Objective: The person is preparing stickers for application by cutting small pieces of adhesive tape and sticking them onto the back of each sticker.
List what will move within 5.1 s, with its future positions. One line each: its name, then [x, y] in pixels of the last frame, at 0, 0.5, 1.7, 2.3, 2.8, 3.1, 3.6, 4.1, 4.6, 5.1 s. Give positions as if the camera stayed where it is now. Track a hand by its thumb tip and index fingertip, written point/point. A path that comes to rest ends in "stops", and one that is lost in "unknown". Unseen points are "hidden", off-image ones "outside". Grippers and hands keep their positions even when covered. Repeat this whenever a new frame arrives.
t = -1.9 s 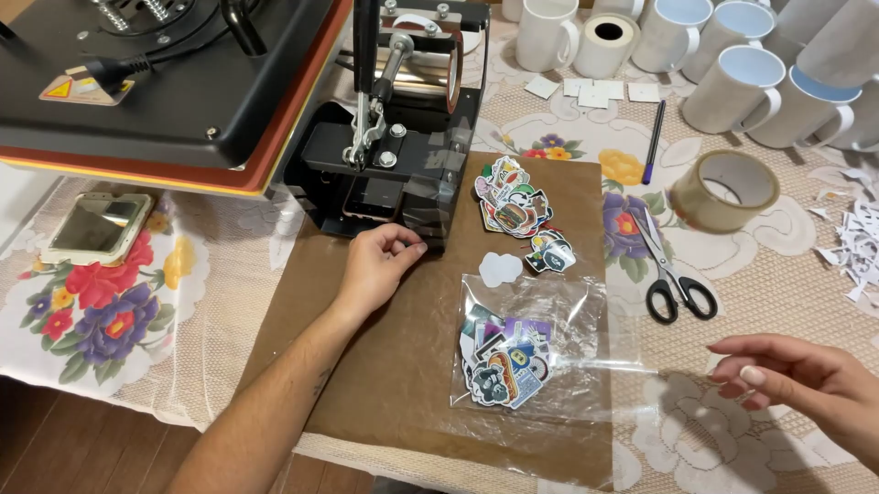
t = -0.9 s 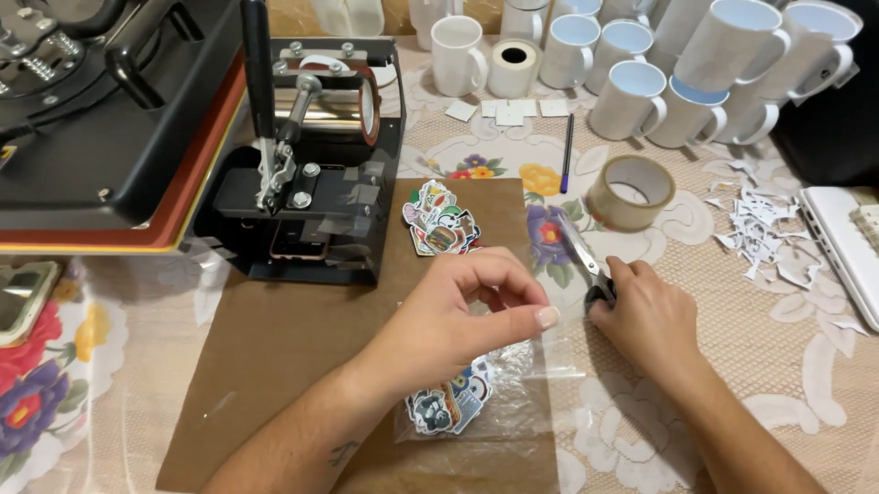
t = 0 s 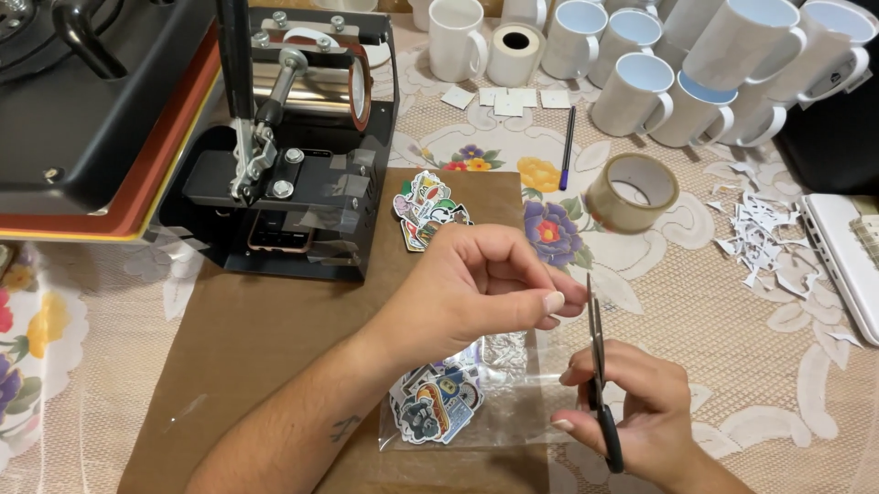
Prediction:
black-handled scissors: [597, 364] [596, 364] [569, 334] [588, 305] [604, 296] stops
black and red sticker: [423, 297] [423, 297] [423, 297] [423, 297] [423, 297] [425, 297] [469, 309] [513, 351] [513, 359] [501, 367]
small strip of clear tape: [580, 292] [578, 295] [530, 169] [531, 151] [374, 240] [357, 231] [408, 245] hidden hidden hidden
left hand: [559, 307]/[550, 301] [559, 306]/[544, 302] [519, 286]/[528, 182] [526, 282]/[523, 166] [408, 314]/[364, 256] [404, 322]/[354, 247] [443, 337]/[406, 254] [505, 361]/[471, 271] [502, 367]/[473, 286] [481, 345]/[446, 265]
right hand: [554, 418]/[571, 386] [554, 417]/[568, 391] [591, 340]/[593, 327] [594, 341]/[600, 298] [505, 322]/[494, 299] [431, 312]/[433, 278] [484, 330]/[466, 319] [514, 366]/[489, 366] [515, 378]/[487, 364] [519, 386]/[505, 362]

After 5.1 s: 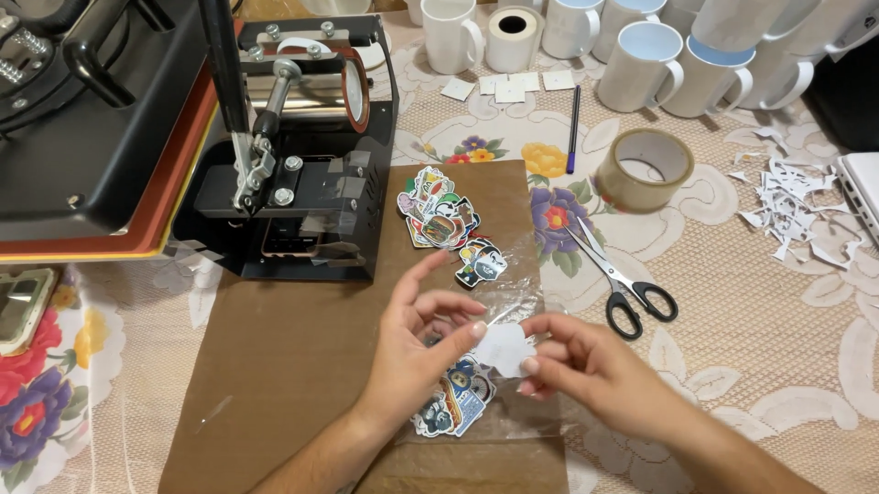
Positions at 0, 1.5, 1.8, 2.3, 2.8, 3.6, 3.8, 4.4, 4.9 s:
black-handled scissors: [614, 276] [614, 276] [614, 276] [614, 276] [609, 272] [583, 338] [558, 360] [554, 353] [552, 345]
black and red sticker: [504, 349] [533, 369] stops
small strip of clear tape: hidden [519, 343] [522, 341] [515, 344] [502, 337] [537, 262] [546, 264] [549, 273] [544, 267]
left hand: [483, 328]/[446, 253] [496, 354]/[495, 306] [500, 355]/[503, 338] [498, 351]/[492, 347] [487, 339]/[483, 336] [519, 277]/[518, 270] [527, 278]/[537, 266] [532, 281]/[541, 275] [529, 280]/[528, 277]
right hand: [527, 369]/[514, 345] [546, 347]/[544, 353] [564, 346]/[548, 347] [559, 350]/[536, 344] [619, 307]/[625, 265] [549, 405]/[566, 361] [529, 417]/[550, 376] [526, 402]/[547, 380] [526, 385]/[554, 370]

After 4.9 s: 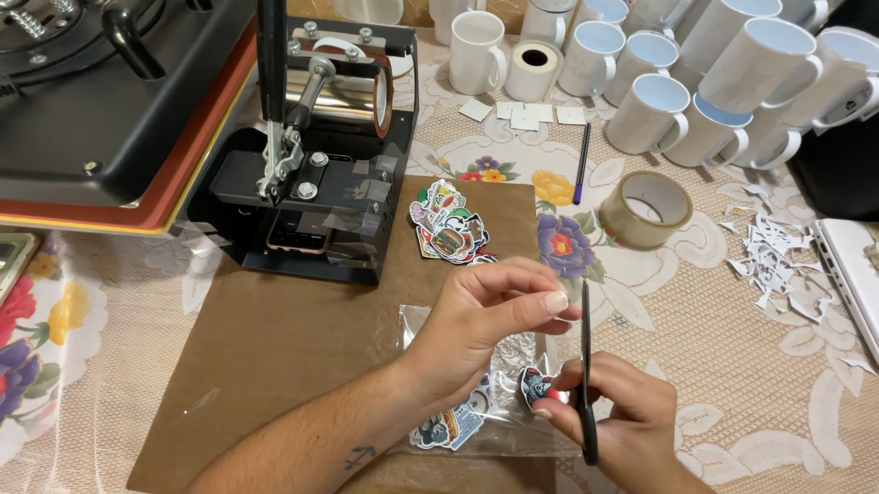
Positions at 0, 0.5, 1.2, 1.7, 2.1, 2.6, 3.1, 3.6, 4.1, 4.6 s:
black-handled scissors: [585, 370] [599, 346] [585, 340] [604, 312] [614, 282] stops
small rounded black and white sticker: [492, 280] [492, 280] [492, 280] [492, 280] [492, 280] [512, 267] [535, 252] [546, 277] [553, 276] [573, 273]
small strip of clear tape: [574, 294] [549, 270] [528, 287] [542, 283] [537, 290] [523, 288] [539, 281] [543, 281] [547, 280] hidden
left hand: [559, 304]/[557, 302] [541, 280]/[539, 217] [519, 287]/[522, 211] [528, 281]/[530, 201] [521, 285]/[522, 197] [505, 289]/[502, 193] [528, 290]/[516, 214] [535, 285]/[513, 209] [536, 287]/[509, 199] [551, 307]/[518, 199]
right hand: [535, 407]/[562, 395] [561, 350]/[587, 349] [593, 337]/[592, 331] [589, 344]/[603, 310] [529, 319]/[531, 295] [515, 294]/[526, 298] [553, 251]/[552, 253] [564, 289]/[539, 261] [570, 296]/[552, 258] [584, 290]/[572, 253]

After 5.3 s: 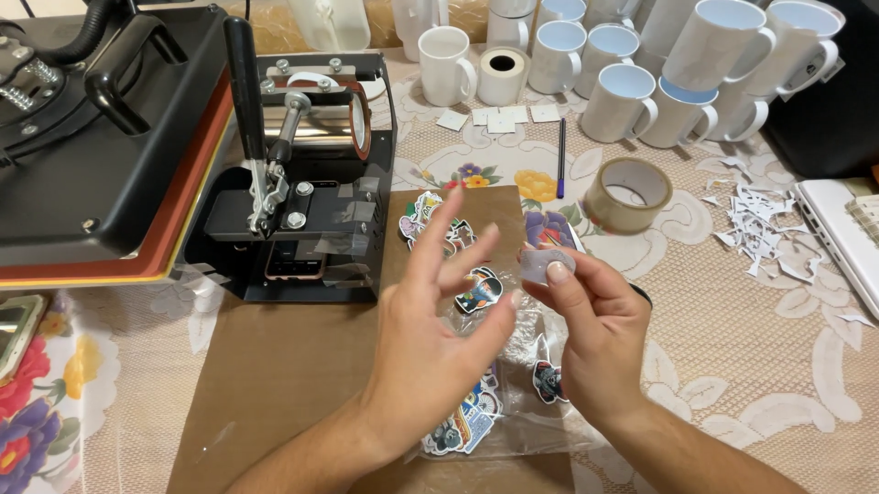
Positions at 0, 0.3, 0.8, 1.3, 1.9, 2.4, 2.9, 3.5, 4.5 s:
small rounded black and white sticker: [547, 265] [519, 283] [529, 284] [533, 285] [547, 386] stops
long dark cartoon character sticker: [479, 291] [479, 291] [479, 291] [479, 291] [479, 291] hidden hidden [484, 276] [530, 272]
left hand: [517, 299]/[458, 188] [531, 299]/[461, 187] [508, 280]/[457, 183] [511, 286]/[458, 184] [475, 318]/[518, 298] [474, 316]/[529, 308] [493, 272]/[503, 233] [455, 289]/[465, 296] [515, 290]/[537, 248]
right hand: [557, 271]/[545, 253] [549, 293]/[527, 271] [546, 287]/[523, 268] [538, 288]/[526, 271] [560, 332]/[557, 320] [554, 319]/[556, 295] [590, 279]/[595, 278] [576, 298]/[580, 284] [546, 283]/[552, 287]

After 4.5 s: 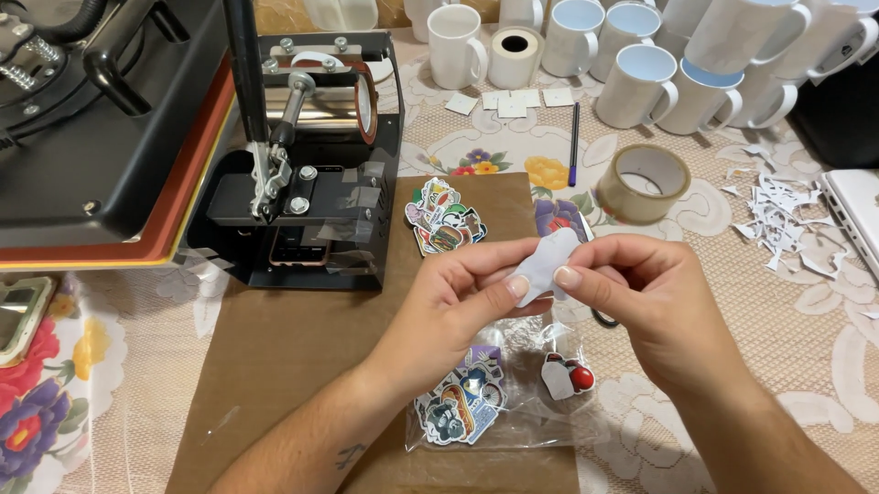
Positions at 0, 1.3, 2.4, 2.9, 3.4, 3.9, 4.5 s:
black-handled scissors: [596, 274] [596, 274] [596, 274] [596, 274] [603, 273] [636, 270] [659, 353]
long dark cartoon character sticker: [543, 265] [557, 277] [570, 368] stops
narrow strip of clear tape: hidden hidden [357, 272] [361, 274] [409, 340] [564, 334] [608, 292]
left hand: [527, 284]/[551, 240] [533, 285]/[556, 255] [354, 286]/[340, 259] [352, 282]/[350, 284] [400, 342]/[397, 343] [543, 342]/[538, 329] [583, 306]/[570, 298]
right hand: [559, 278]/[566, 281] [573, 272]/[574, 273] [625, 298]/[625, 288] [641, 288]/[638, 279] [609, 301]/[617, 275] [625, 299]/[640, 251] [604, 436]/[611, 397]

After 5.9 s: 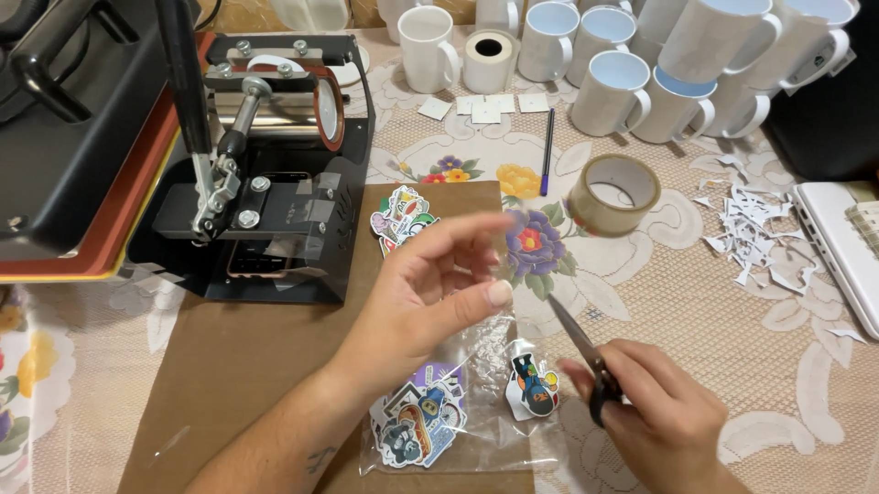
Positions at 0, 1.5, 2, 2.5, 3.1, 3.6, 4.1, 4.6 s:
black-handled scissors: [595, 361] [583, 280] [551, 234] stops
oval orange and black sticker: [439, 298] [439, 298] [439, 293] [489, 270] [446, 296] [450, 296] [439, 307] [506, 377]
narrow strip of clear tape: [518, 213] [424, 136] [394, 134] [431, 147] [439, 146] [434, 144] [416, 131] hidden
left hand: [505, 295]/[511, 225] [452, 275]/[397, 174] [429, 280]/[351, 182] [445, 302]/[429, 168] [468, 299]/[439, 169] [479, 290]/[435, 165] [494, 306]/[413, 153] [463, 284]/[466, 255]
right hand: [565, 368]/[597, 359] [606, 300]/[614, 309] [469, 298]/[477, 301] [486, 293]/[494, 255] [516, 292]/[517, 236] [518, 300]/[521, 236] [513, 314]/[521, 248] [548, 412]/[524, 384]

